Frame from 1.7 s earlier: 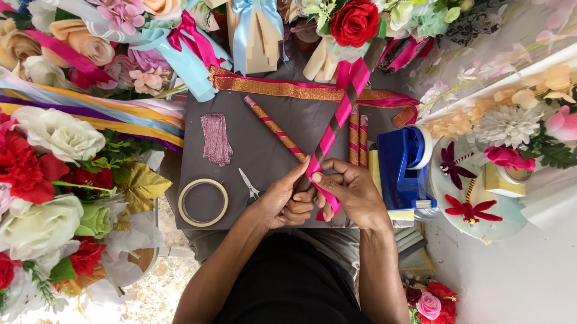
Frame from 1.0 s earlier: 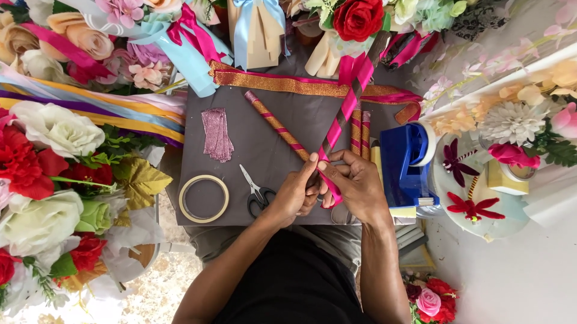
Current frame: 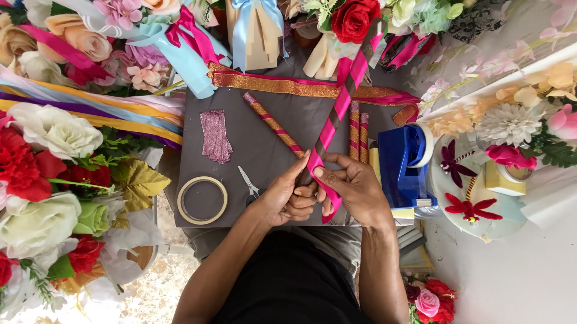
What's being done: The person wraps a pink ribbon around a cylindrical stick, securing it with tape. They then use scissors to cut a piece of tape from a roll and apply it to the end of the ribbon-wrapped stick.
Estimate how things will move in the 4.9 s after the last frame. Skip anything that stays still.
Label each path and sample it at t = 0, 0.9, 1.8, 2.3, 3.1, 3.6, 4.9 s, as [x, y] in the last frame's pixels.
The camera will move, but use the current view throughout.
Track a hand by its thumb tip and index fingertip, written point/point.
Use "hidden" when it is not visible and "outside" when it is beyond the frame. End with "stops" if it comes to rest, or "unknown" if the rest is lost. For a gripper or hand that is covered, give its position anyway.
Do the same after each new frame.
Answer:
brown stick wrapped in pink ribbon: [340, 106] [340, 104] [332, 96] [337, 104] [336, 95] stops
left hand: [305, 151]/[297, 189] [315, 148]/[312, 193] [300, 146]/[298, 186] [311, 147]/[313, 190] [308, 147]/[306, 189] [304, 148]/[296, 189] [307, 150]/[305, 189]
right hand: [317, 169]/[313, 163] [314, 165]/[313, 162] [313, 170]/[313, 172] [318, 171]/[315, 167] [316, 171]/[316, 172] [314, 174]/[314, 169] [318, 172]/[318, 174]

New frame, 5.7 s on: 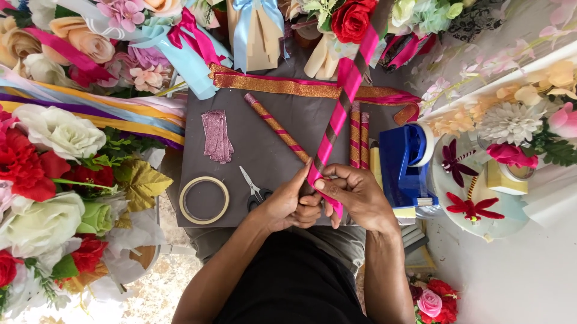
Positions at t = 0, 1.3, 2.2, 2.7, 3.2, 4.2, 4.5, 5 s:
brown stick wrapped in pink ribbon: [343, 102] [262, 126] [257, 145] [254, 147] [250, 146] [248, 155] [247, 156] [246, 161]
left hand: [307, 157]/[303, 199] [309, 173]/[310, 168] [312, 183]/[313, 170] [314, 166]/[315, 168] [309, 163]/[310, 165] [307, 169]/[308, 168] [308, 170]/[308, 167] [308, 170]/[311, 162]
right hand: [318, 184]/[312, 182] [341, 195]/[325, 196] [332, 170]/[326, 176] [336, 167]/[330, 170] [337, 163]/[335, 165] [336, 162]/[332, 169] [333, 165]/[329, 175] [336, 164]/[328, 173]

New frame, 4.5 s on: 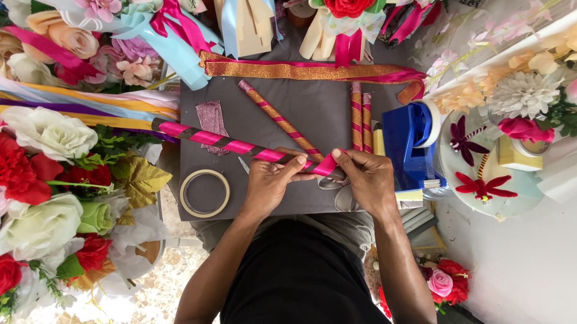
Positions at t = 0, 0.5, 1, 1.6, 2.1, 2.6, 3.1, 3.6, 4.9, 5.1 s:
brown stick wrapped in pink ribbon: [243, 148] [242, 152] [245, 144] [242, 144] [240, 150] [241, 149] [239, 152] [236, 159] [246, 156] [247, 155]
left hand: [307, 158]/[307, 155] [306, 158]/[309, 150] [312, 150]/[311, 151] [309, 155]/[310, 153] [312, 160]/[313, 152] [332, 167]/[326, 153] [327, 171]/[320, 155] [332, 177]/[325, 158] [330, 178]/[328, 167] [330, 179]/[328, 169]
right hand: [332, 152]/[329, 162] [336, 150]/[328, 160] [336, 150]/[332, 154] [332, 150]/[329, 158] [332, 155]/[326, 160] [333, 152]/[329, 163] [334, 162]/[333, 157] [332, 162]/[335, 163] [322, 185]/[330, 172] [325, 186]/[334, 171]

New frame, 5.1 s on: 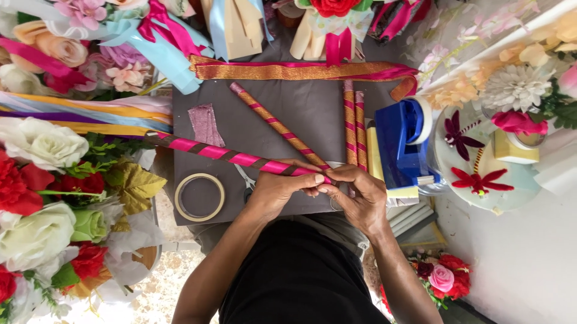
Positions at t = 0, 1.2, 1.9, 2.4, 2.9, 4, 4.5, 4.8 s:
brown stick wrapped in pink ribbon: [240, 157] [222, 174] [224, 175] [226, 177] [223, 179] [238, 169] [271, 166] [283, 157]
left hand: [324, 179]/[322, 170] [328, 191]/[325, 175] [329, 192]/[324, 176] [329, 191]/[324, 176] [327, 195]/[324, 180] [321, 219]/[322, 202] [327, 212]/[327, 210] [321, 199]/[323, 200]
right hand: [319, 186]/[328, 171] [396, 202]/[393, 204] [338, 188]/[339, 190] [333, 188]/[337, 190] [334, 193]/[336, 178] [328, 211]/[328, 209] [328, 225]/[331, 226] [329, 212]/[331, 215]

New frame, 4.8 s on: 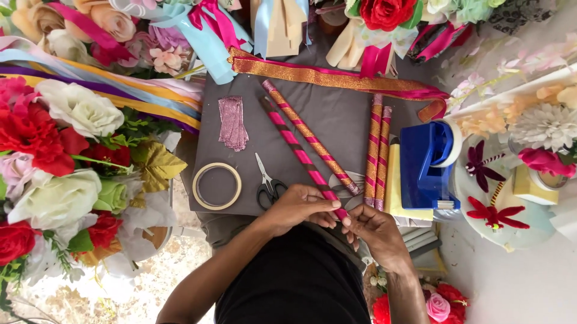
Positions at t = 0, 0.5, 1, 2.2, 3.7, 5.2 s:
brown stick wrapped in pink ribbon: [304, 159] [302, 153] [302, 145] stops
cream tape roll: [216, 186] [216, 186] [217, 186] [338, 222] [358, 247] [389, 266]
black-handled scissors: [267, 181] [267, 181] [267, 181] [400, 221] [418, 232] [480, 236]
left hand: [341, 206]/[340, 208] [292, 222]/[288, 209] [239, 203]/[209, 164] [343, 249]/[348, 190] [372, 278]/[380, 226] [425, 257]/[408, 264]
right hand: [343, 221]/[345, 224] [337, 216]/[346, 205] [291, 215]/[304, 199] [360, 225]/[363, 209] [382, 228]/[380, 232] [438, 227]/[442, 232]

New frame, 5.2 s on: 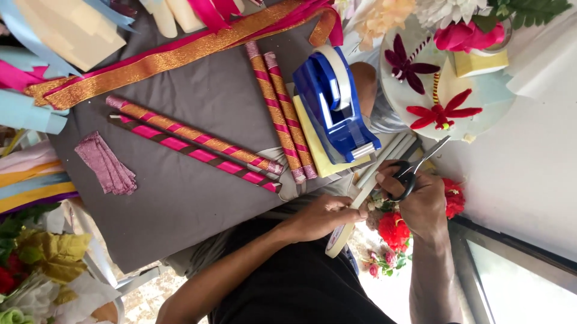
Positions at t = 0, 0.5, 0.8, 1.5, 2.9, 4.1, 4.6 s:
cream tape roll: [340, 236] [343, 227] [346, 226] stops
black-handled scissors: [415, 167] [400, 156] [399, 153] [391, 150] [391, 190] [400, 195] [392, 185]
left hand: [367, 216]/[359, 224] [372, 178]/[373, 213] [370, 174]/[372, 198] [368, 172]/[370, 190] [369, 170]/[372, 189] [366, 170]/[371, 191] [367, 167]/[375, 181]
right hand: [373, 174]/[379, 176] [368, 164]/[374, 165] [369, 162]/[372, 167] [368, 160]/[372, 162] [391, 207]/[381, 197] [403, 211]/[393, 208] [373, 208]/[380, 183]

